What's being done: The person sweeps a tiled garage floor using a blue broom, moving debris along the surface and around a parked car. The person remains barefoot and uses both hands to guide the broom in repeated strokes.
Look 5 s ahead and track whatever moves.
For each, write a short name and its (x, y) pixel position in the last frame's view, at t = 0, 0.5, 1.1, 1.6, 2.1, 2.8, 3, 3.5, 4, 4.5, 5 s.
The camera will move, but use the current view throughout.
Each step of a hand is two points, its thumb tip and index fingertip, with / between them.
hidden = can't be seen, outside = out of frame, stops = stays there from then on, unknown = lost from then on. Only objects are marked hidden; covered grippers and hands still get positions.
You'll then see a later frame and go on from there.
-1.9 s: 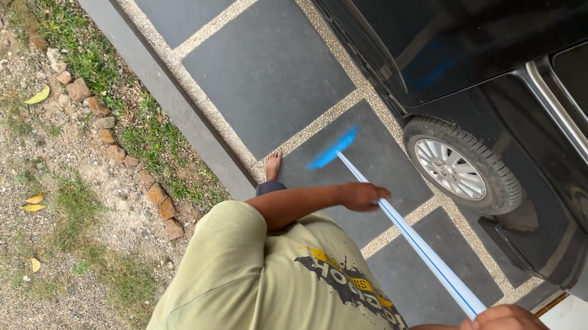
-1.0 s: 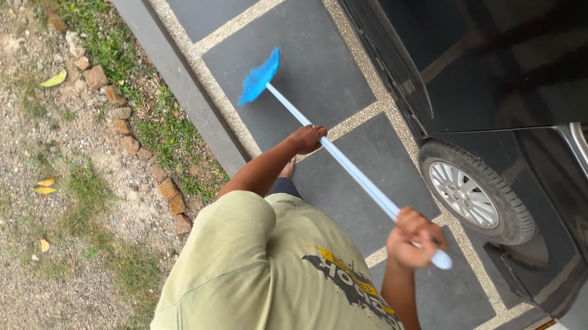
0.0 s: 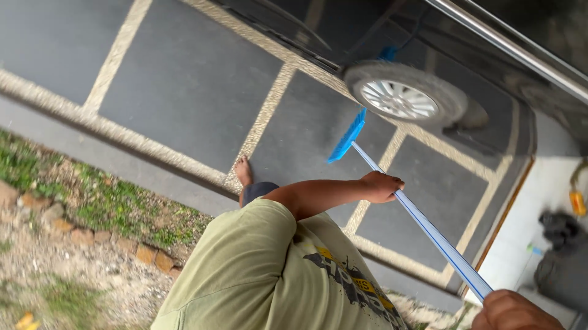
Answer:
blue broom with long handle: (404, 200) (381, 192) (420, 210) (465, 253) (455, 236) (516, 301) (528, 305) (494, 263) (512, 271) (575, 326) (536, 280)
left hand: (395, 197)/(397, 190) (359, 181)/(364, 173) (374, 199)/(381, 194) (428, 241)/(432, 240) (402, 213)/(405, 209) (452, 260)/(457, 258) (474, 272)/(476, 269) (440, 227)/(447, 226) (442, 229)/(448, 226) (511, 285)/(513, 284) (476, 243)/(479, 240)
right hand: (487, 321)/(492, 316) (469, 274)/(453, 278) outside (509, 319)/(496, 329) outside outside outside outside outside outside outside

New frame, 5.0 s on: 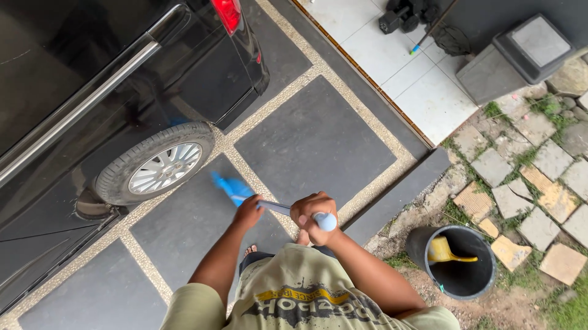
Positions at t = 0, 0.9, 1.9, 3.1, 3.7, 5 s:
blue broom with long handle: (270, 205) (371, 187) (379, 74) outside outside outside
left hand: (265, 204)/(264, 198) (357, 191)/(357, 184) (372, 112)/(371, 110) (343, 17)/(343, 9) (351, 8)/(347, 10) (325, 7)/(318, 12)
right hand: (299, 218)/(309, 223) (485, 255)/(473, 259) outside/(432, 17) outside outside outside

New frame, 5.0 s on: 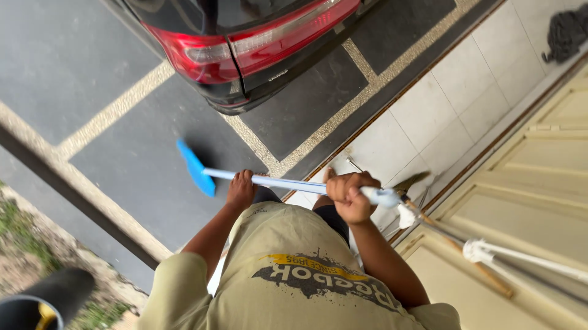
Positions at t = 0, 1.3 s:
blue broom with long handle: (263, 181) (356, 204)
left hand: (256, 183)/(251, 175) (327, 196)/(326, 193)
right hand: (352, 185)/(352, 197) (458, 219)/(461, 222)

